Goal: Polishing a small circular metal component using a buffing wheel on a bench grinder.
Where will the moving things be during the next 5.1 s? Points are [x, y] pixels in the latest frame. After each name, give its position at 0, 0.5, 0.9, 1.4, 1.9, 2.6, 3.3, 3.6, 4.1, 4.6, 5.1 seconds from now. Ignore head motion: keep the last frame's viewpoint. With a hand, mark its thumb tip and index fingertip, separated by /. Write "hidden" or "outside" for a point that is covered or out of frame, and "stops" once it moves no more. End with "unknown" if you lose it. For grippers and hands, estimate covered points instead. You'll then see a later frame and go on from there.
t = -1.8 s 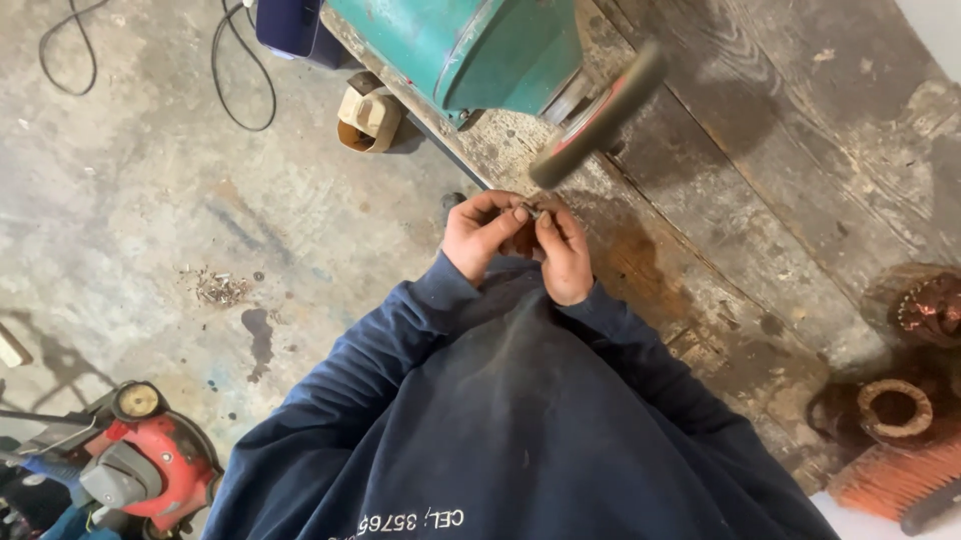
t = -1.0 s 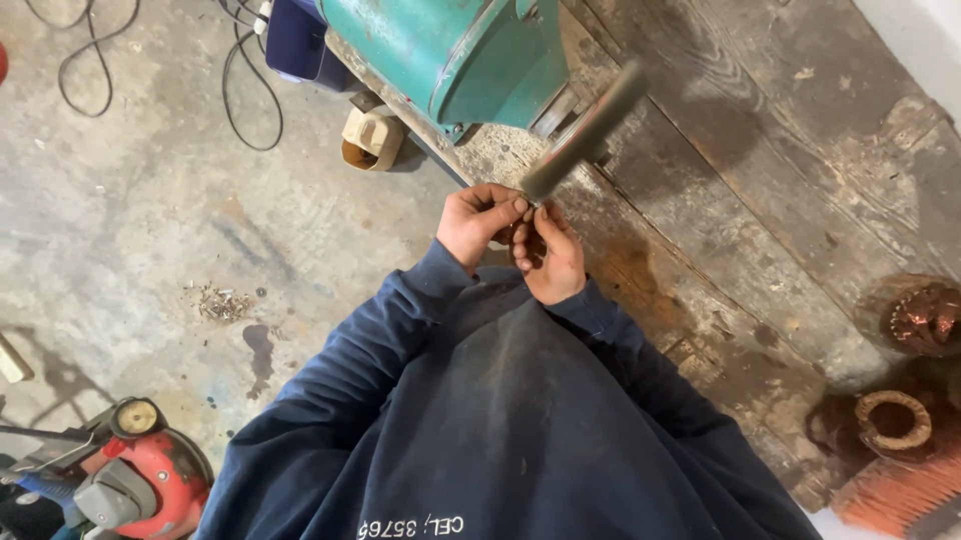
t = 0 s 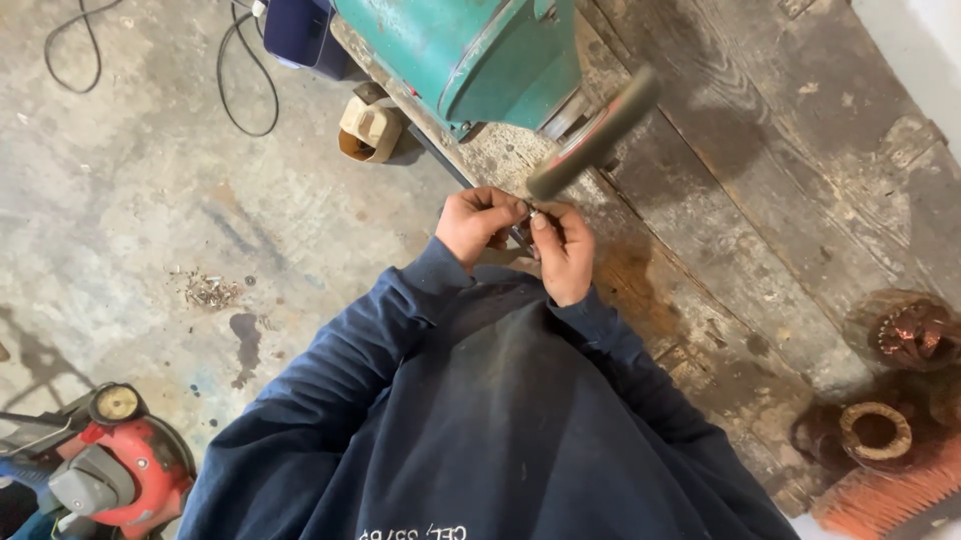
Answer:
small metal bolt: [532, 210] [537, 206] [542, 205] [549, 200] [534, 202] [531, 197] hidden hidden hidden hidden hidden
left hand: [515, 208]/[520, 211] [525, 205]/[533, 204] [531, 199]/[536, 203] [537, 194]/[540, 207] [525, 211]/[525, 199] [520, 202]/[520, 195] [385, 178]/[387, 178] [396, 134]/[399, 134] [438, 278]/[433, 289] [447, 274]/[453, 264] [494, 343]/[500, 331]
right hand: [539, 217]/[534, 208] [550, 211]/[542, 209] [551, 206]/[544, 204] [555, 200]/[544, 210] [542, 209]/[531, 217] [537, 202]/[532, 212] [529, 328]/[536, 323] [573, 398]/[579, 396] [541, 375]/[548, 370] [635, 325]/[646, 318] [646, 314]/[657, 311]

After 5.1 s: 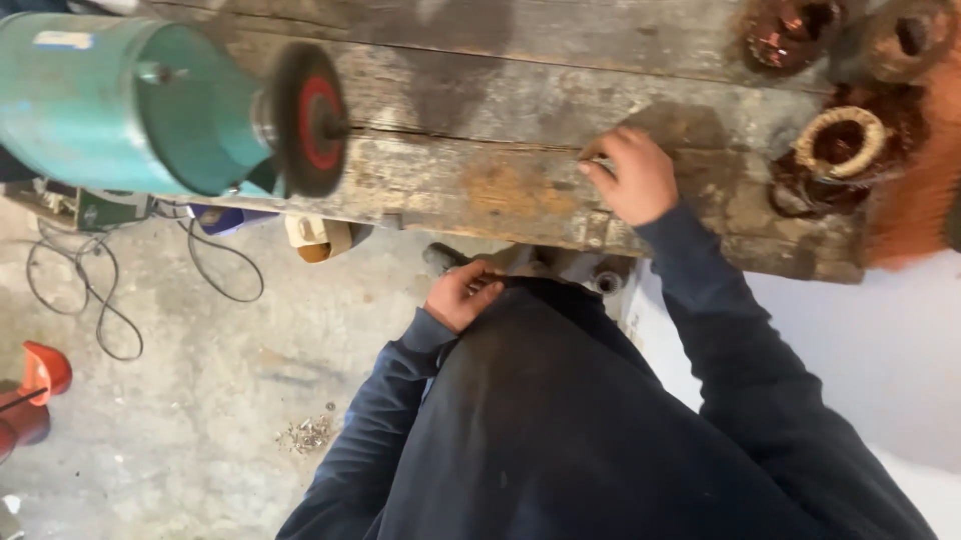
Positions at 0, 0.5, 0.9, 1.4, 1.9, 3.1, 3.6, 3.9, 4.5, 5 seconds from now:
small metal bolt: [586, 159] [464, 242] [434, 215] [407, 193] [409, 189] [415, 176] [417, 176] [418, 186] [424, 200] [417, 189]
left hand: [498, 288]/[498, 276] [464, 246]/[472, 232] [437, 226]/[433, 211] [460, 235]/[414, 203] [456, 228]/[407, 193] [453, 226]/[413, 191] [450, 226]/[411, 191] [439, 223]/[411, 196] [419, 214]/[414, 210] [434, 211]/[416, 193]
right hand: [584, 170]/[592, 161] [464, 251]/[459, 237] [437, 209]/[435, 200] [405, 188]/[402, 181] [408, 180]/[411, 175] [415, 154]/[424, 173] [422, 150]/[437, 186] [419, 175]/[434, 197] [422, 205]/[415, 192] [416, 187]/[416, 177]

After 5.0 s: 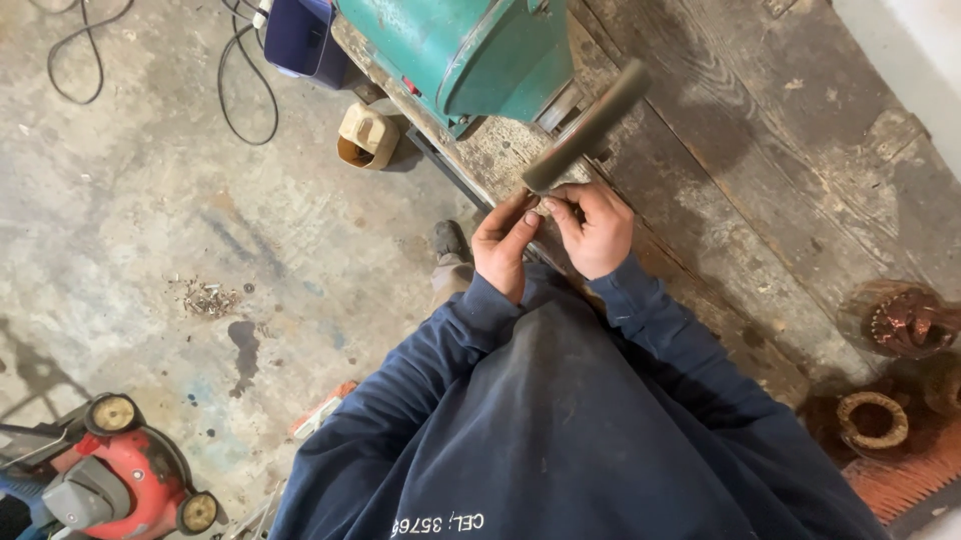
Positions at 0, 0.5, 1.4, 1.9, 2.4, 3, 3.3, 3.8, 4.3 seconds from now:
left hand: [531, 219]/[524, 192] [529, 221]/[520, 186] [528, 228]/[520, 189] [517, 213]/[515, 202] [521, 206]/[516, 195] [525, 201]/[521, 188] stops
right hand: [550, 198]/[558, 191] [547, 194]/[550, 195] [563, 187]/[546, 200] [544, 220]/[538, 215] [547, 207]/[548, 201] [549, 206]/[541, 204] [551, 211]/[540, 203] [560, 204]/[547, 210] [565, 202]/[546, 214]

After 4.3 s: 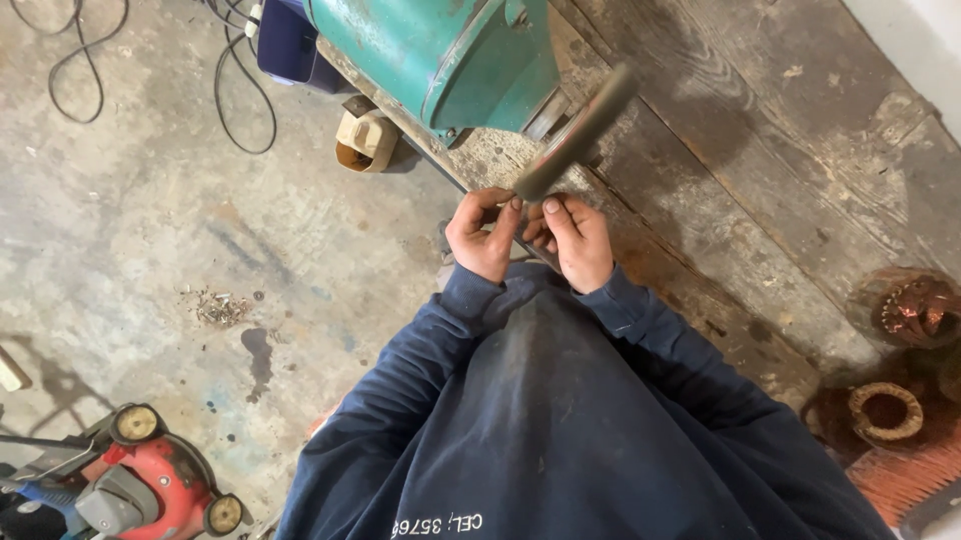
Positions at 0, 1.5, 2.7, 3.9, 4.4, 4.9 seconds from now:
small metal bolt: [532, 201] [515, 201] [516, 226] [522, 211] [524, 202] [523, 203]
left hand: [517, 203]/[507, 197] [505, 211]/[509, 200] [500, 222]/[506, 213] [508, 212]/[504, 212] [509, 198]/[504, 200] [510, 197]/[504, 200]
right hand: [550, 203]/[533, 216] [511, 213]/[492, 208] [531, 232]/[534, 221] [540, 213]/[534, 226] stops

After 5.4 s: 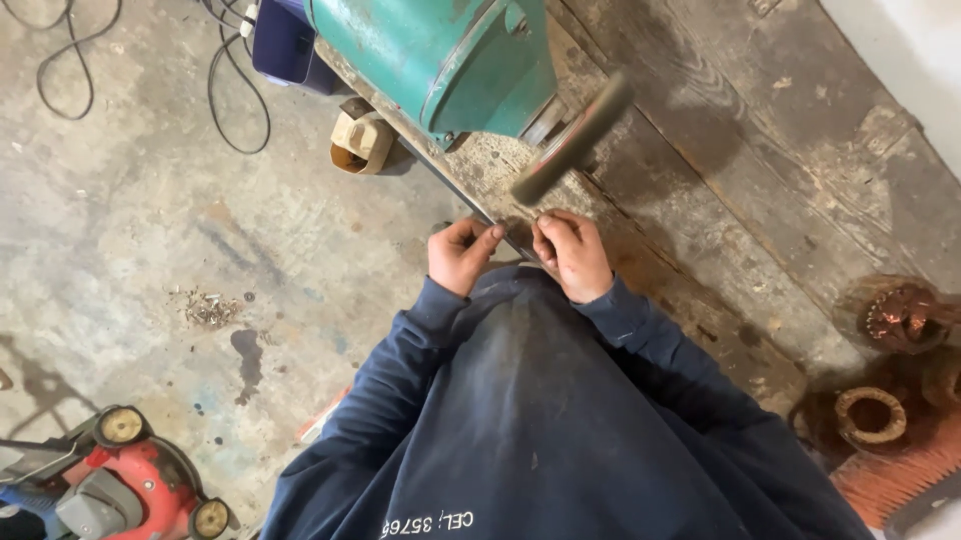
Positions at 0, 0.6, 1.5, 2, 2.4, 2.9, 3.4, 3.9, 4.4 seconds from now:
left hand: [498, 230]/[491, 241] [519, 220]/[526, 218] [516, 217]/[522, 218] [516, 221]/[521, 214] [522, 218]/[528, 221] [520, 219]/[522, 216] [519, 218]/[525, 215] [517, 222]/[519, 219] [518, 228]/[519, 226]
right hand: [544, 218]/[538, 239] [535, 218]/[533, 232] [541, 213]/[544, 233] [528, 230]/[528, 218] [532, 224]/[534, 215] [530, 219]/[527, 221] [542, 217]/[538, 228] [522, 230]/[518, 224] [523, 236]/[520, 235]

